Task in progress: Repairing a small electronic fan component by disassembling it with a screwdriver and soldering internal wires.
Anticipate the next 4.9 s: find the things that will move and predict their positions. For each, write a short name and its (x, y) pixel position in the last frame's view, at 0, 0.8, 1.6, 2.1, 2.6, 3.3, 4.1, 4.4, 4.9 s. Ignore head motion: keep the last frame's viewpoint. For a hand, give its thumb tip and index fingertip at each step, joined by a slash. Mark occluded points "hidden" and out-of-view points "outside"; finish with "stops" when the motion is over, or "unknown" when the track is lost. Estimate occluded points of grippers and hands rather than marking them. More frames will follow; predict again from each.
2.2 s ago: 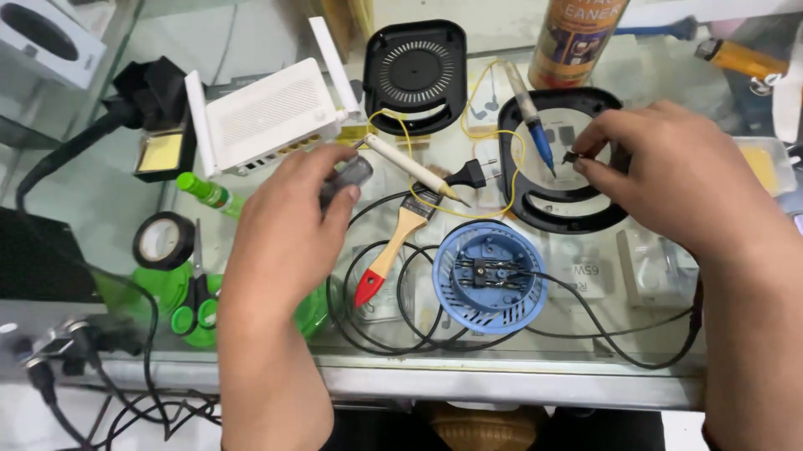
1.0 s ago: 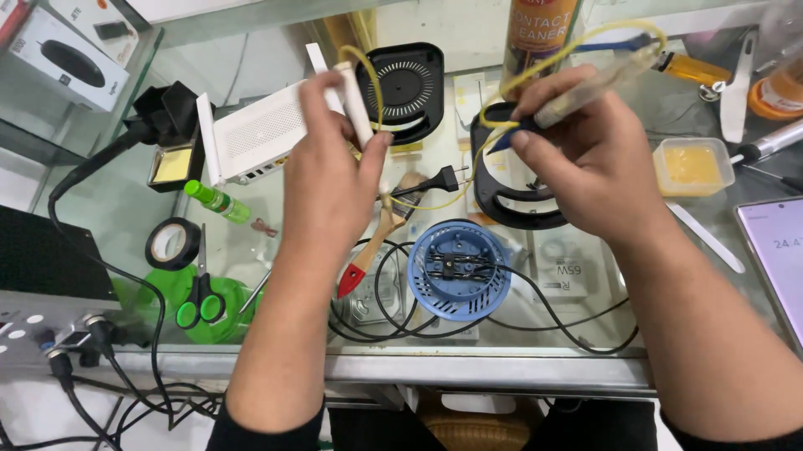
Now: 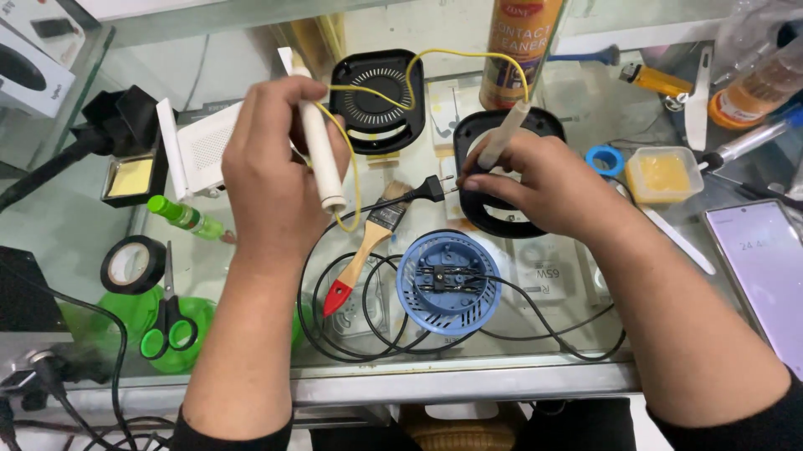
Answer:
white tester probe with yellow wire: (320, 148) (347, 216) (410, 207) (403, 197) (420, 209) stops
translucent indicator probe with blue tip: (498, 140) (456, 158) (465, 165) (465, 163) (453, 146) stops
left hand: (318, 126)/(319, 98) (399, 215)/(393, 205) (447, 247)/(436, 238) (439, 238)/(425, 217) (454, 248)/(432, 218) (452, 244)/(432, 216) (450, 243)/(430, 212) (448, 243)/(430, 214) (450, 249)/(435, 221)
right hand: (470, 181)/(468, 176) (447, 194)/(457, 173) (457, 204)/(448, 191) (457, 197)/(450, 186) (451, 192)/(455, 185) (451, 192)/(452, 182) (451, 191)/(458, 186) stops

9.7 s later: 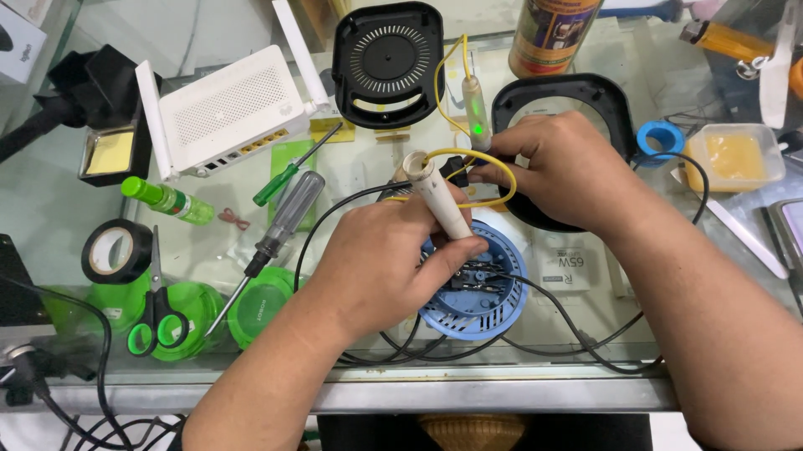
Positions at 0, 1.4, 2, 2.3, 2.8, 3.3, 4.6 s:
left hand: (477, 246)/(460, 215) (474, 246)/(457, 222) (475, 244)/(454, 210) (476, 245)/(455, 217) (476, 246)/(456, 221) (475, 246)/(458, 223) (477, 258)/(454, 238)

